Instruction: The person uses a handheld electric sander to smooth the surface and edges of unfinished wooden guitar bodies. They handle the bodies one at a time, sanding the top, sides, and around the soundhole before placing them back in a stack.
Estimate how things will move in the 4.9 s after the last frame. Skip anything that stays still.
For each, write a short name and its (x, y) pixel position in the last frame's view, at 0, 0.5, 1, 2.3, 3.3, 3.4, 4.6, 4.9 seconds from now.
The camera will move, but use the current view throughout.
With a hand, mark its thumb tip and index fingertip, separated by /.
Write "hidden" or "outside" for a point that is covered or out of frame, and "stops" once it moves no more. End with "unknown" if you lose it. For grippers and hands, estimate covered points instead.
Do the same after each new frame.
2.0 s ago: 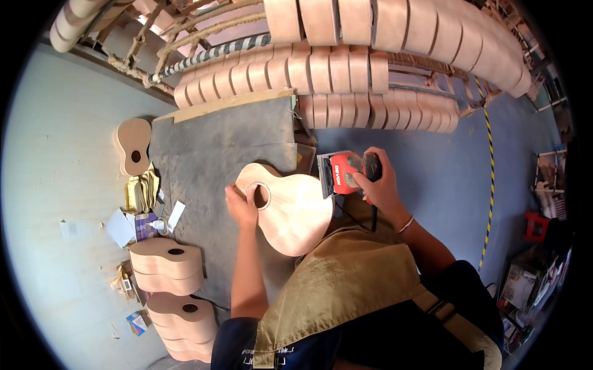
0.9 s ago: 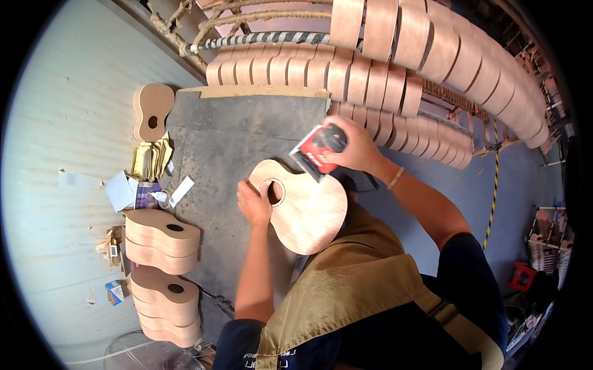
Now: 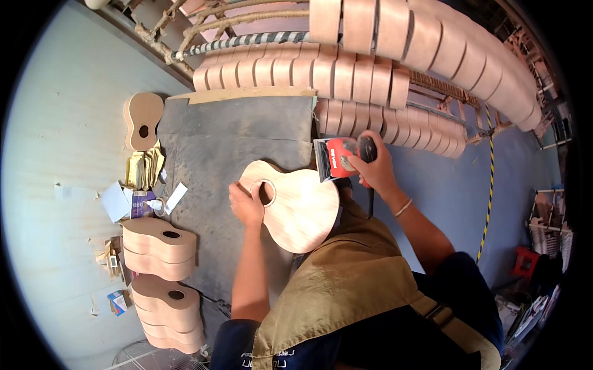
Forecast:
unfinished wooden guitar body: (291, 204) (279, 192) (283, 195) (286, 206) (277, 203) stops
red and black electric sander: (343, 157) (348, 195) (320, 150) (243, 156) (345, 174) (345, 166) (299, 139) (314, 148)
left hand: (257, 182)/(238, 185) (246, 207)/(234, 219) (246, 208)/(228, 214) (248, 216)/(230, 220) (277, 237)/(249, 223) (280, 235)/(254, 216) (286, 231)/(278, 200) (286, 231)/(278, 200)
right hand: (350, 159)/(359, 142) (353, 199)/(366, 180) (326, 154)/(337, 129) (246, 155)/(236, 134) (354, 174)/(358, 152) (353, 169)/(357, 148) (303, 151)/(309, 118) (317, 161)/(329, 131)

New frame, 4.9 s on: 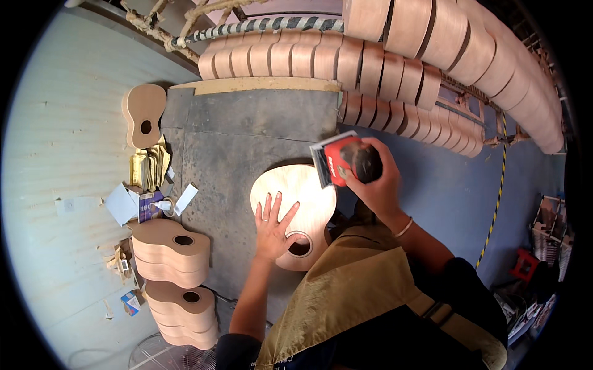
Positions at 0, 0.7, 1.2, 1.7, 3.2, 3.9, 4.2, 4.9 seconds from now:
red and black electric sander: (345, 160) (334, 154) (287, 140) (340, 150) (319, 173) (355, 189) (365, 202) (319, 177)
right hand: (347, 174)/(363, 143) (340, 166)/(348, 133) (294, 143)/(295, 111) (347, 150)/(356, 128) (323, 182)/(337, 153) (358, 197)/(372, 171) (368, 211)/(386, 190) (327, 183)/(330, 151)

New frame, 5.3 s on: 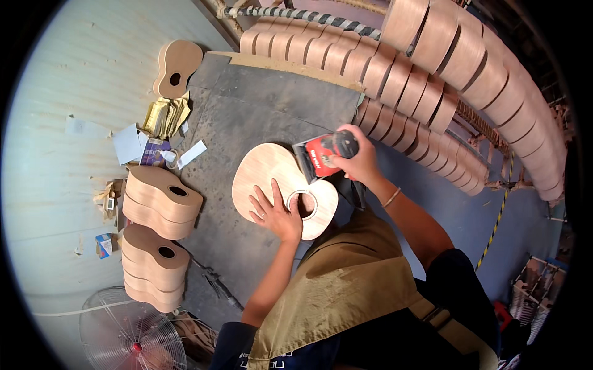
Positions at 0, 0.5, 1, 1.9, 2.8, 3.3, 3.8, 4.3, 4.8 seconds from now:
red and black electric sander: (324, 155) (360, 190) (357, 180) (281, 128) (294, 128) (311, 153) (359, 149) (369, 144) (334, 138)
right hand: (332, 157)/(339, 133) (371, 196)/(383, 185) (368, 186)/(381, 172) (284, 134)/(293, 106) (306, 122)/(316, 110) (321, 147)/(324, 130) (371, 146)/(369, 123) (380, 147)/(374, 119) (348, 137)/(325, 109)

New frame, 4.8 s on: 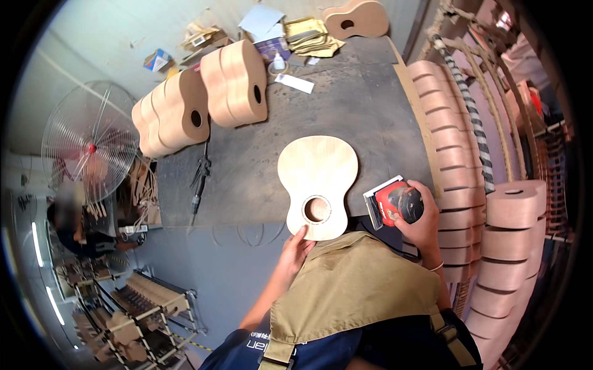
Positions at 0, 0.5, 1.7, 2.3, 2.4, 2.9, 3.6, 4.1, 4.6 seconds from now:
unfinished wooden guitar body: (318, 183) (328, 163) (335, 169) (335, 167) (338, 167) (335, 165) (329, 163) stops
red and black electric sander: (392, 203) (330, 177) (312, 138) (332, 147) (357, 132) (372, 165) (325, 125) (275, 162) (316, 194)
left hand: (302, 228)/(309, 228) (293, 186)/(295, 190) (298, 193)/(299, 196) (296, 190)/(299, 193) (296, 190)/(299, 192) (293, 185)/(297, 189) (284, 180)/(296, 185) (286, 185)/(294, 183) (280, 179)/(294, 184)
right hand: (399, 214)/(411, 183) (331, 183)/(333, 155) (313, 138)/(312, 122) (330, 148)/(335, 133) (356, 128)/(363, 114) (375, 160)/(384, 147) (325, 116)/(332, 102) (274, 164)/(274, 145) (310, 206)/(313, 182)

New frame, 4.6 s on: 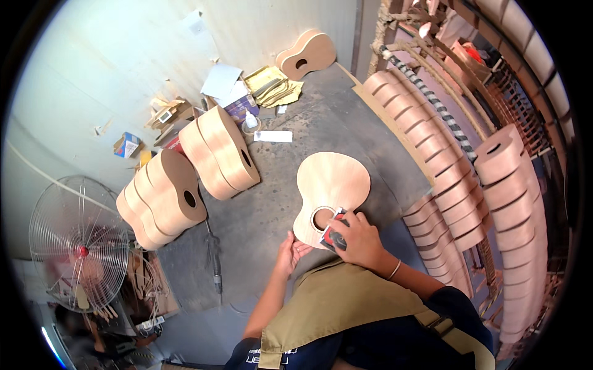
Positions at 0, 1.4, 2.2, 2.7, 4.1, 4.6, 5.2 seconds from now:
unfinished wooden guitar body: (330, 196) (338, 202) (341, 206) (337, 207) (335, 200) (336, 201) (338, 194)
red and black electric sander: (337, 232) (345, 204) (310, 187) (335, 180) (332, 151) (330, 152) (299, 217)
left hand: (291, 232)/(305, 232) (318, 237)/(316, 236) (319, 234)/(314, 240) (315, 235)/(310, 241) (303, 232)/(306, 230) (303, 230)/(309, 228) (299, 230)/(305, 226)
right hand: (336, 244)/(331, 223) (344, 207)/(342, 181) (303, 187)/(295, 168) (331, 177)/(327, 160) (329, 143)/(326, 125) (327, 149)/(325, 131) (286, 218)/(279, 208)

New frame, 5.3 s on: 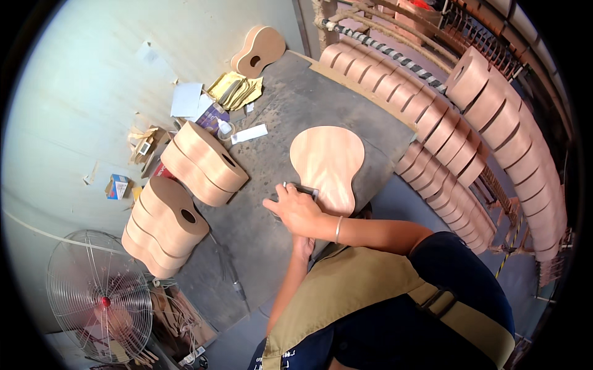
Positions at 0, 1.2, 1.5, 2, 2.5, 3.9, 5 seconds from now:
unfinished wooden guitar body: (327, 170) (324, 176) (322, 170) (304, 201) (341, 154) (307, 188) (330, 166)
red and black electric sander: (293, 201) (350, 151) (369, 122) (387, 136) (385, 110) (349, 126) (362, 126)
left hand: (303, 215)/(306, 210) (309, 210)/(309, 214) (313, 206)/(295, 209) (325, 199)/(295, 179) (342, 183)/(313, 158) (299, 222)/(273, 196) (342, 186)/(315, 158)
right hand: (283, 206)/(273, 198) (350, 153)/(343, 132) (371, 128)/(366, 99) (392, 137)/(389, 112) (391, 113)/(373, 87) (361, 131)/(335, 106) (371, 137)/(341, 101)

